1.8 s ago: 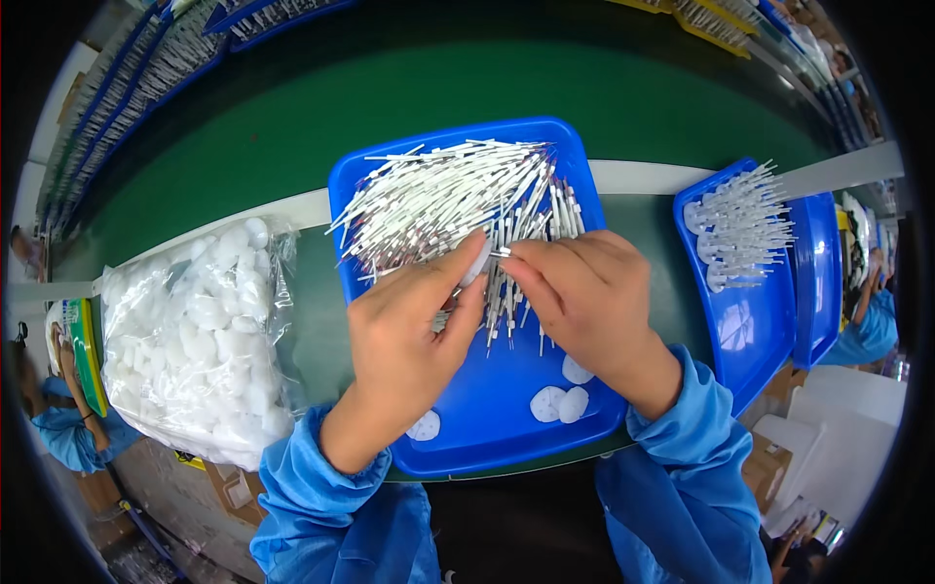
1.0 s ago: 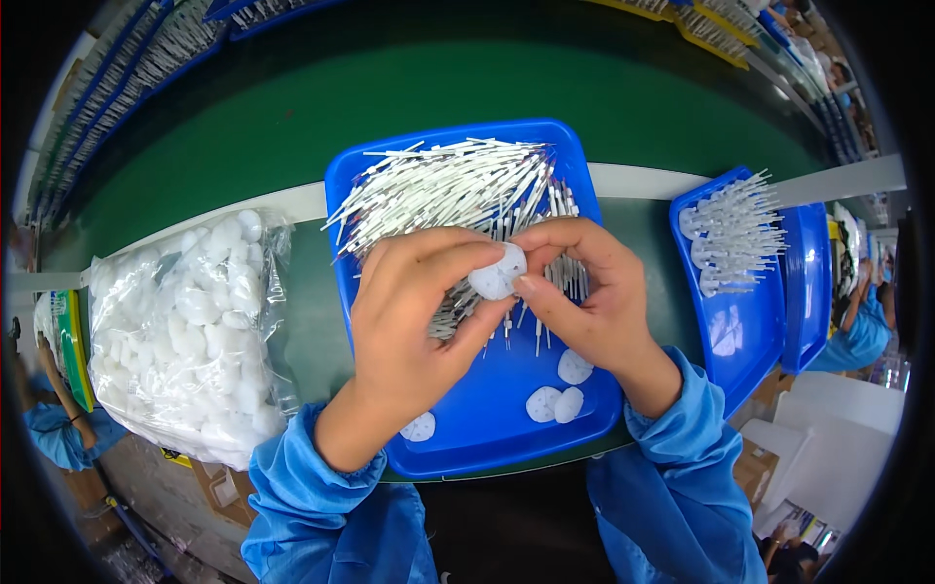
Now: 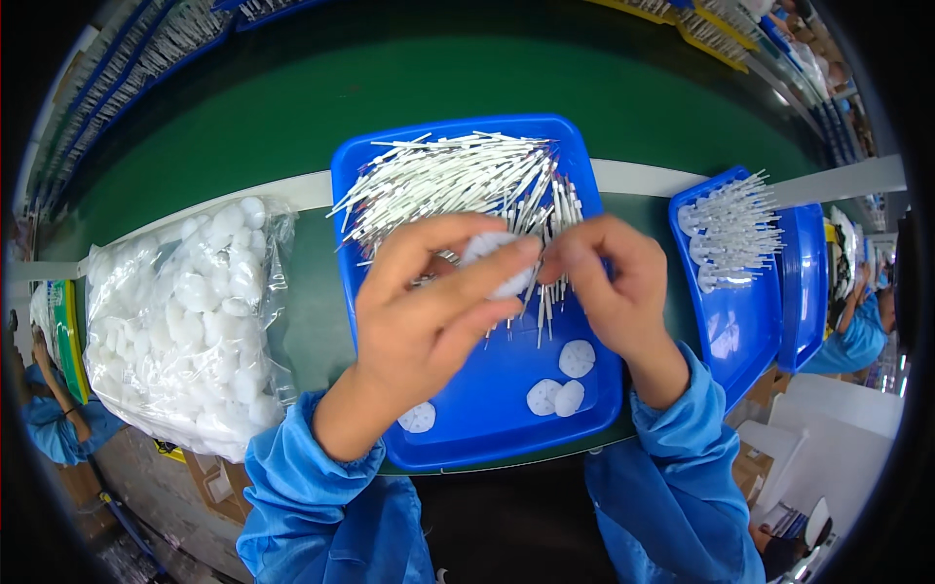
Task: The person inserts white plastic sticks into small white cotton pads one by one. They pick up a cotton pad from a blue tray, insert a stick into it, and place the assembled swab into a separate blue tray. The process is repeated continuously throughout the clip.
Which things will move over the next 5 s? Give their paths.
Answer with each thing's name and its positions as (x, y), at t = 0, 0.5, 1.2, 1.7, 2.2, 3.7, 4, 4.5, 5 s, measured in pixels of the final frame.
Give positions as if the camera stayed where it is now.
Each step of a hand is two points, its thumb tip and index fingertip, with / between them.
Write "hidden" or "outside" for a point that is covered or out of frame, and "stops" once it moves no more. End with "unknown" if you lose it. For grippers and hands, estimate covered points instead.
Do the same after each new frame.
white perforated round pad: (495, 263) (442, 222) (474, 237) (483, 256) (486, 261) (516, 271) (497, 267) (429, 235) (456, 234)
thin white stick: hidden (488, 269) (512, 277) hidden hidden hidden hidden (458, 306) (488, 300)
thin white stick: hidden hidden (518, 251) (508, 247) hidden hidden hidden (469, 300) (502, 288)
left hand: (504, 296)/(512, 243) (456, 237)/(449, 176) (465, 254)/(478, 207) (474, 280)/(484, 233) (497, 286)/(496, 228) (504, 295)/(518, 240) (501, 297)/(507, 241) (444, 232)/(456, 208) (459, 248)/(459, 199)
right hand: (552, 260)/(554, 262) (530, 301)/(529, 291) (513, 269)/(514, 251) (508, 258)/(517, 247) (523, 266)/(525, 227) (535, 279)/(534, 248) (539, 276)/(545, 264) (512, 315)/(503, 308) (519, 272)/(519, 255)

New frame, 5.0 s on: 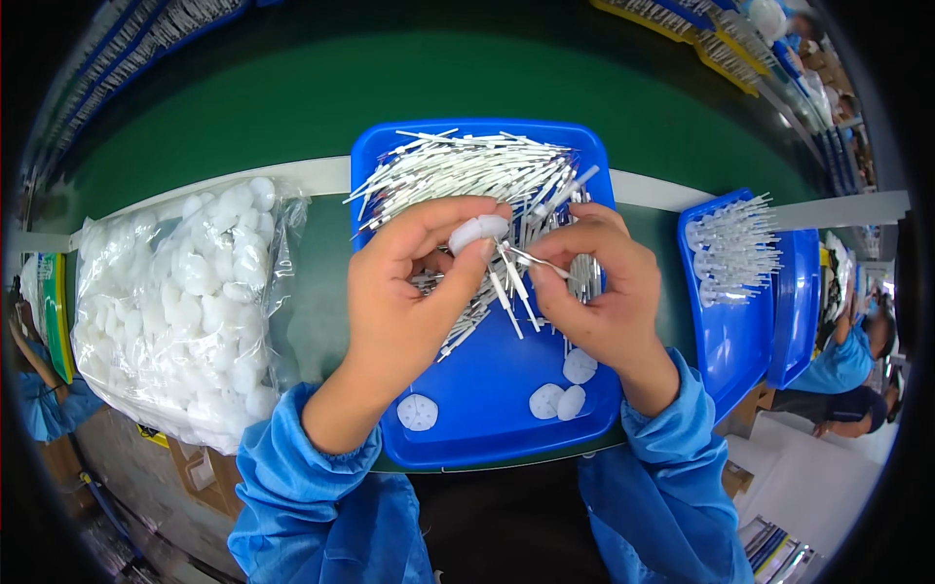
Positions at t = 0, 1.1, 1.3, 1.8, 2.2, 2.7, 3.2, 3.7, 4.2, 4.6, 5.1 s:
white perforated round pad: (478, 232) (479, 231) (487, 235) (493, 251) (497, 255) (518, 271) (524, 274) (533, 283) (487, 242) (488, 245) (495, 246)
thin white stick: (505, 301) (492, 286) (491, 291) (523, 309) (532, 296) hidden hidden hidden (485, 308) (477, 313) hidden
thin white stick: (520, 289) (510, 277) (511, 279) hidden hidden hidden hidden hidden (508, 299) (494, 305) hidden
thin white stick: (545, 264) (518, 252) (524, 249) (518, 246) (522, 246) hidden hidden hidden (520, 297) stops
thin white stick: hidden (548, 321) (548, 321) (548, 321) (548, 321) (548, 321) (548, 321) (548, 321) (573, 313) (549, 275) (531, 260)
left hand: (480, 247)/(484, 197) (473, 249)/(494, 206) (470, 252)/(495, 211) (480, 273)/(500, 227) (506, 287)/(500, 222) (503, 292)/(529, 236) (503, 295)/(535, 240) (505, 297)/(548, 251) (483, 262)/(499, 209) (477, 259)/(489, 210) (484, 266)/(503, 226)
right hand: (536, 274)/(539, 257) (517, 269)/(518, 251) (521, 264)/(524, 251) (522, 261)/(535, 254) (523, 269)/(534, 246) (531, 281)/(538, 241) (542, 294)/(548, 248) (552, 269)/(549, 257) (566, 317)/(565, 302) (529, 278)/(529, 259) (522, 279)/(530, 261)

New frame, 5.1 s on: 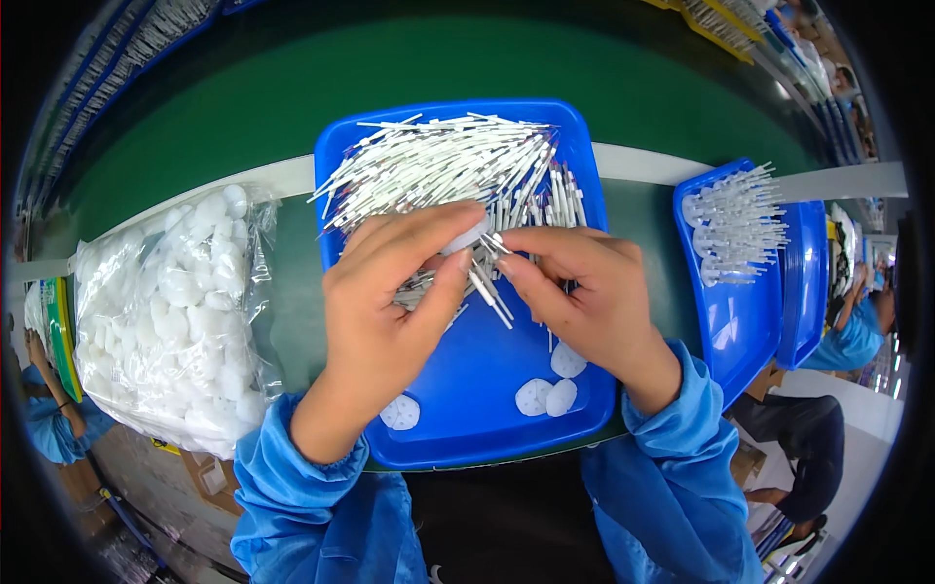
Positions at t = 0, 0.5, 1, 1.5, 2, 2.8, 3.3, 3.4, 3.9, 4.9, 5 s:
white perforated round pad: (466, 235) (473, 247) (477, 257) (492, 267) (499, 269) (454, 243) (473, 239) (466, 233) (460, 231) (479, 244) (476, 247)
thin white stick: (503, 248) (503, 242) (509, 247) hidden hidden hidden (492, 304) (508, 287) (506, 273) (538, 279) (540, 283)
thin white stick: hidden hidden hidden hidden hidden (524, 306) (529, 265) (514, 254) (506, 245) stops
left hand: (457, 257)/(472, 213) (466, 272)/(475, 225) (481, 285)/(470, 212) (486, 294)/(500, 233) (490, 292)/(507, 239) (431, 240)/(454, 204) (446, 264)/(481, 203) (440, 262)/(463, 201) (448, 256)/(462, 211) (484, 274)/(475, 216) (485, 278)/(475, 220)
right hand: (501, 268)/(507, 248) (505, 258)/(517, 250) (507, 260)/(510, 229) (506, 279)/(513, 234) (515, 285)/(517, 236) (538, 314)/(554, 310) (517, 279)/(523, 258) (516, 270)/(518, 244) (512, 264)/(508, 245) (507, 262)/(522, 241) (505, 265)/(519, 240)

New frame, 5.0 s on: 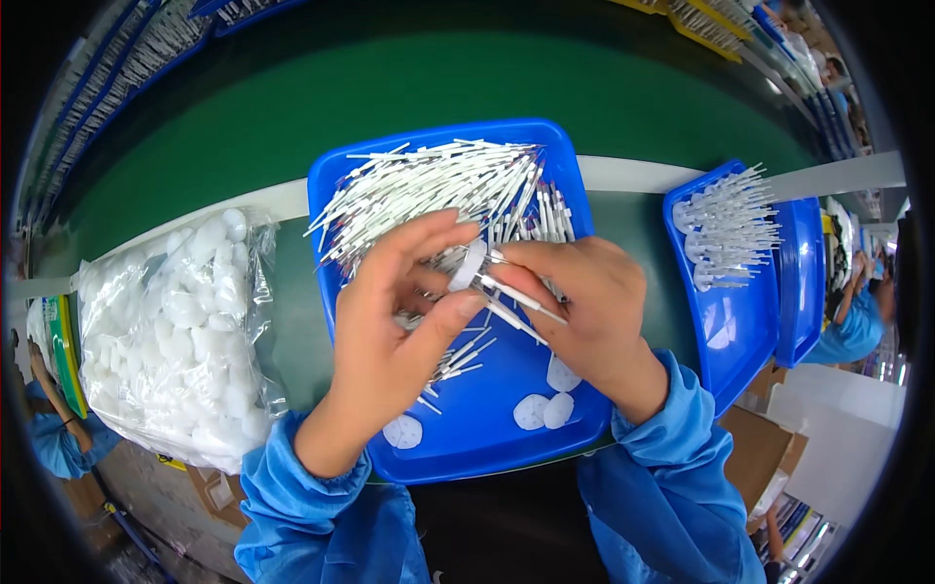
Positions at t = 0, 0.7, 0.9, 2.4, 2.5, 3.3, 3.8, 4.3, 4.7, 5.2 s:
white perforated round pad: (467, 266) (479, 293) (481, 293) (505, 360) (507, 361) (536, 370) (770, 296) (759, 257) (767, 284) (767, 284)
left hand: (476, 295)/(465, 240) (476, 313)/(492, 256) (476, 314)/(493, 256) (439, 360)/(468, 297) (462, 369)/(494, 321) (470, 371)/(473, 365) (413, 393)/(421, 366) (407, 390)/(418, 370) (425, 388)/(434, 359) (400, 447)/(418, 409)
right hand: (497, 281)/(508, 257) (508, 289)/(510, 263) (506, 298)/(509, 265) (548, 375)/(546, 359) (546, 371)/(544, 355) (528, 375)/(529, 365) (758, 309)/(762, 300) (745, 278)/(749, 276) (642, 363)/(645, 355) (507, 315)/(503, 308)

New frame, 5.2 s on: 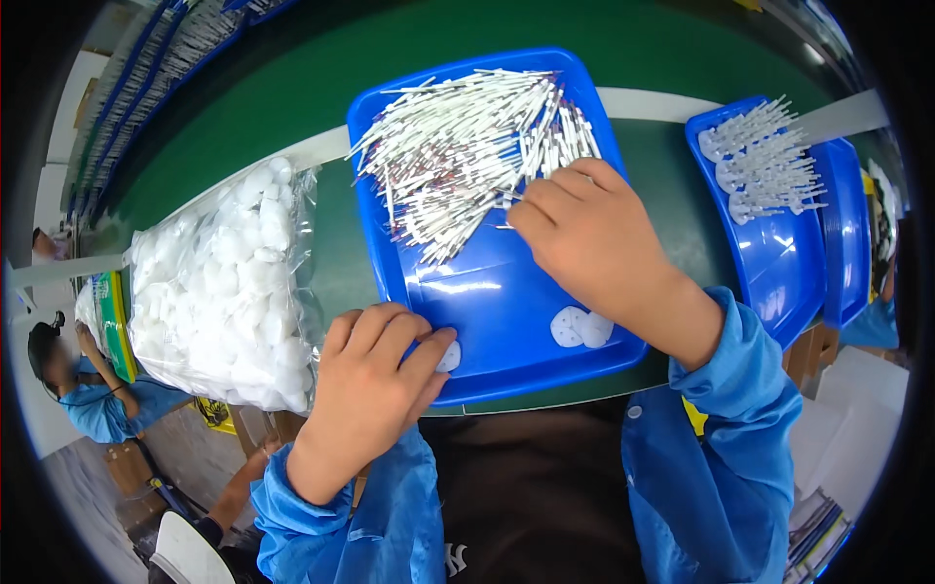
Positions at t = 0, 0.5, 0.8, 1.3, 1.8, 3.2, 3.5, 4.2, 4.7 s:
white perforated round pad: (446, 355) (476, 173) (459, 174) (461, 171) (465, 178) (502, 209) (511, 213) (509, 214) (448, 186)
thin white stick: hidden (510, 189) (540, 199) (518, 191) (513, 190) hidden hidden hidden (490, 236)
left hand: (430, 377)/(447, 332) (486, 199)/(474, 133) (463, 194)/(463, 146) (465, 194)/(460, 140) (468, 201)/(477, 151) (507, 239)/(496, 176) (504, 234)/(504, 181) (508, 242)/(506, 180) (462, 209)/(465, 161)
right hand: (536, 237)/(531, 228) (521, 203)/(513, 175) (528, 212)/(525, 186) (526, 211)/(519, 181) (519, 208)/(517, 184) (527, 222)/(517, 179) (528, 236)/(519, 181) (532, 231)/(523, 190) (578, 208)/(571, 194)

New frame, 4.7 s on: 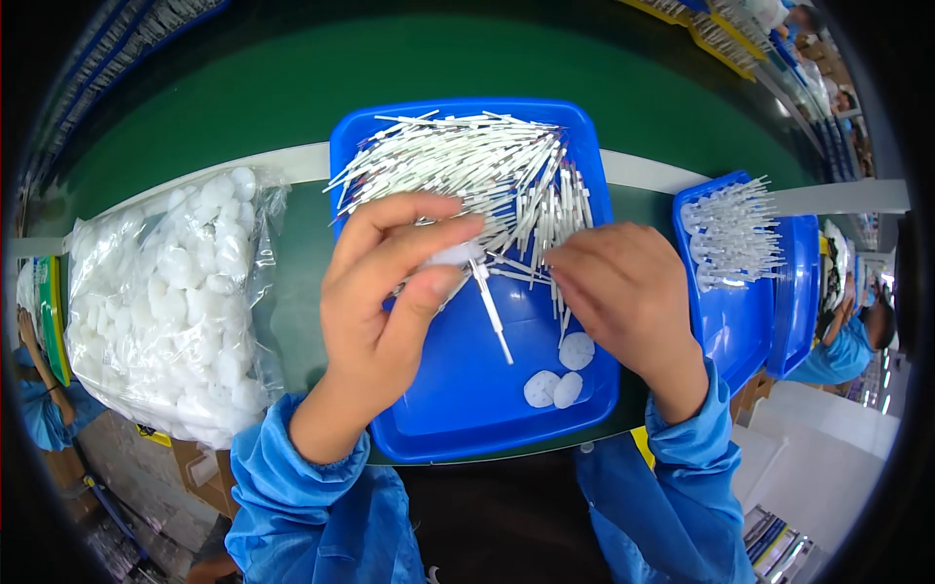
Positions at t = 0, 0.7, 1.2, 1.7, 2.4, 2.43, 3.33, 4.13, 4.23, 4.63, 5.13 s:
white perforated round pad: (453, 250) (457, 247) (460, 241) (474, 266) (497, 279) (499, 278) (452, 243) (456, 242) (458, 242) (460, 238) (487, 253)
thin white stick: (491, 310) (489, 311) (495, 272) hidden hidden hidden (455, 303) (480, 308) (484, 303) (486, 293) (503, 308)
thin white stick: hidden (507, 262) (497, 252) (495, 253) hidden hidden (487, 277) (500, 298) (504, 288) (507, 279) hidden
thin white stick: hidden hidden hidden hidden hidden hidden (521, 274) (513, 267) (513, 266) (513, 262) (507, 251)
left hand: (462, 275)/(472, 223) (459, 266)/(460, 213) (451, 262)/(467, 215) (463, 284)/(479, 235) (491, 305)/(509, 246) (490, 306)/(512, 247) (463, 279)/(480, 228) (447, 264)/(457, 215) (451, 264)/(462, 213) (446, 260)/(460, 211) (464, 274)/(490, 229)
right hand: (564, 271)/(562, 259) (509, 275)/(510, 256) (504, 276)/(506, 256) (499, 268)/(510, 257) (518, 284)/(521, 249) (520, 284)/(522, 250) (540, 290)/(539, 271) (522, 285)/(516, 261) (521, 287)/(515, 262) (522, 284)/(516, 258) (507, 266)/(519, 256)

